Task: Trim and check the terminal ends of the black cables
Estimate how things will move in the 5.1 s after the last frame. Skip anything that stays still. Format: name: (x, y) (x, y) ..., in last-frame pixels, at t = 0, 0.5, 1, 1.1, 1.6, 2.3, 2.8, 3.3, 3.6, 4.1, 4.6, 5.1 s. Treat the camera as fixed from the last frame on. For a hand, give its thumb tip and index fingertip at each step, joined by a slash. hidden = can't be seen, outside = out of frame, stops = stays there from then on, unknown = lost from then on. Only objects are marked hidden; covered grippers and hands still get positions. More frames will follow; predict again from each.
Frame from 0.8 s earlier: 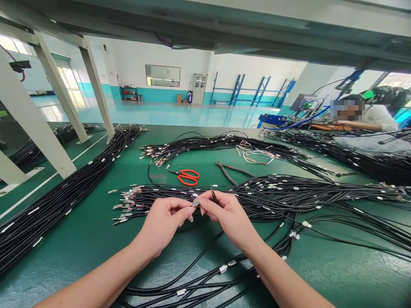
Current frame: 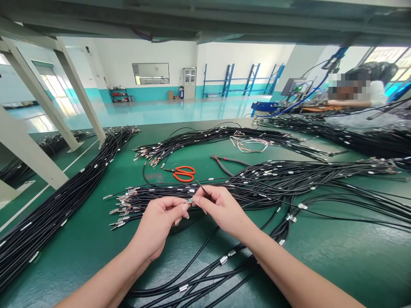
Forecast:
small black thread snips: (206, 194) (206, 194) (205, 196) (205, 196) (204, 191) (188, 194) (186, 199) (187, 199) (187, 201) (186, 202) (198, 194) (178, 214)
black cable with metal terminals: (186, 226) (184, 226) (184, 227) (183, 227) (185, 226) (179, 223) (179, 222) (179, 221) (180, 219) (181, 219) (174, 225) (164, 262)
left hand: (191, 205)/(192, 209) (189, 201)/(190, 203) (190, 204)/(189, 210) (190, 204)/(189, 210) (191, 203)/(191, 204) (180, 198)/(180, 200) (177, 200)/(180, 203) (176, 201)/(180, 207) (177, 202)/(182, 208) (176, 203)/(180, 209) (165, 189)/(163, 184) (139, 289)/(143, 298)
right hand: (194, 197)/(199, 208) (194, 196)/(199, 207) (193, 196)/(199, 207) (193, 196)/(197, 207) (194, 194)/(199, 206) (195, 195)/(186, 193) (191, 202)/(183, 190) (193, 203)/(183, 192) (193, 204)/(184, 195) (194, 203)/(184, 197) (194, 200)/(193, 201) (186, 214)/(181, 215)

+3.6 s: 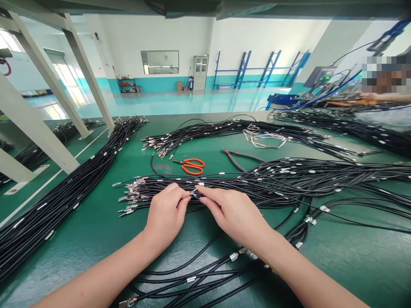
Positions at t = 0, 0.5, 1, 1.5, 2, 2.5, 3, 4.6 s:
small black thread snips: (197, 194) (196, 195) (209, 188) (186, 206) (200, 202) (220, 187) (217, 189) hidden
black cable with metal terminals: (190, 211) (190, 211) (183, 217) (172, 253) hidden hidden hidden hidden
black cable with metal terminals: hidden hidden hidden hidden (156, 236) (194, 235) (194, 233) hidden
left hand: (187, 195)/(192, 200) (186, 195)/(190, 202) (175, 180)/(173, 175) (147, 275)/(151, 284) (148, 187)/(155, 184) (196, 209)/(188, 232) (200, 208)/(200, 207) unknown
right hand: (204, 198)/(194, 187) (205, 197)/(194, 190) (205, 193)/(204, 195) (195, 207)/(190, 207) (196, 199)/(195, 207) (205, 187)/(200, 190) (203, 188)/(208, 200) unknown

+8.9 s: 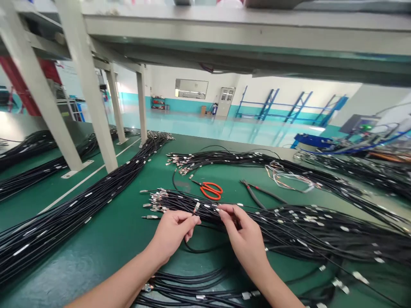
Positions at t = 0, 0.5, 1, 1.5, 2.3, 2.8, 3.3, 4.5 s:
small black thread snips: (232, 217) (225, 217) (221, 220) (223, 220) (220, 220) (222, 220) (221, 220) (205, 221)
black cable with metal terminals: (196, 251) (200, 252) (200, 259) (203, 270) (200, 268) (199, 267) (200, 266) (196, 262)
left hand: (200, 214)/(199, 230) (207, 225)/(204, 222) (202, 225)/(202, 234) (207, 229)/(209, 236) (205, 229)/(206, 239) (205, 229)/(208, 222) (205, 229)/(207, 221) (200, 221)/(200, 223)
right hand: (221, 211)/(217, 210) (213, 215)/(213, 223) (211, 217)/(211, 224) (212, 216)/(222, 230) (211, 219)/(222, 231) (212, 217)/(219, 231) (212, 217)/(220, 231) (209, 222)/(202, 206)

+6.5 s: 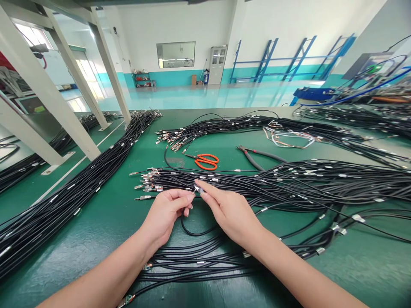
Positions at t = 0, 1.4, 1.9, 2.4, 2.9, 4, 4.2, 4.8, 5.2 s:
small black thread snips: (200, 191) (197, 216) (194, 196) (201, 192) (232, 181) (231, 181) (231, 183) (227, 185) (227, 186)
black cable with metal terminals: (193, 234) (179, 257) hidden hidden hidden hidden hidden hidden hidden
black cable with metal terminals: hidden hidden hidden (182, 183) (213, 193) (210, 192) stops
left hand: (197, 195)/(196, 197) (153, 259)/(159, 268) (162, 244)/(176, 248) (170, 160)/(175, 161) (216, 193)/(218, 200) (209, 196)/(209, 191) (210, 196)/(210, 192) (206, 196)/(207, 197) (204, 195)/(207, 191)
right hand: (205, 192)/(196, 180) (205, 215)/(195, 215) (201, 194)/(199, 197) (205, 191)/(204, 196) (215, 184)/(217, 190) (214, 183)/(220, 194) (213, 185)/(221, 196) (214, 188)/(219, 200) (213, 189)/(218, 199)

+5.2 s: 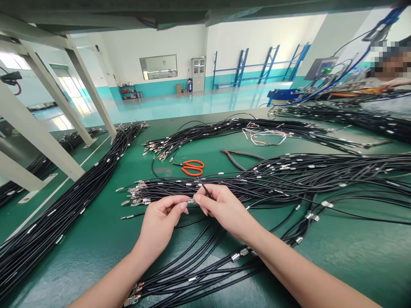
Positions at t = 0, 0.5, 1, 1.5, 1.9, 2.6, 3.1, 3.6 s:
small black thread snips: (207, 191) (205, 190) (206, 189) (206, 189) (204, 190) (206, 189) (191, 224) (183, 218)
black cable with metal terminals: (191, 201) (190, 202) (192, 203) (192, 202) (190, 202) (190, 200) (162, 222) (148, 277)
left hand: (187, 203)/(190, 198) (187, 201)/(189, 201) (188, 204)/(192, 203) (187, 205)/(192, 204) (187, 206)/(192, 204) (186, 205)/(187, 202) (158, 194)/(159, 181) (134, 270)/(132, 294)
right hand: (194, 195)/(199, 205) (194, 196)/(199, 204) (194, 197)/(204, 205) (194, 194)/(202, 204) (193, 194)/(201, 205) (193, 191)/(200, 203) (192, 223)/(180, 225) (190, 218)/(179, 219)

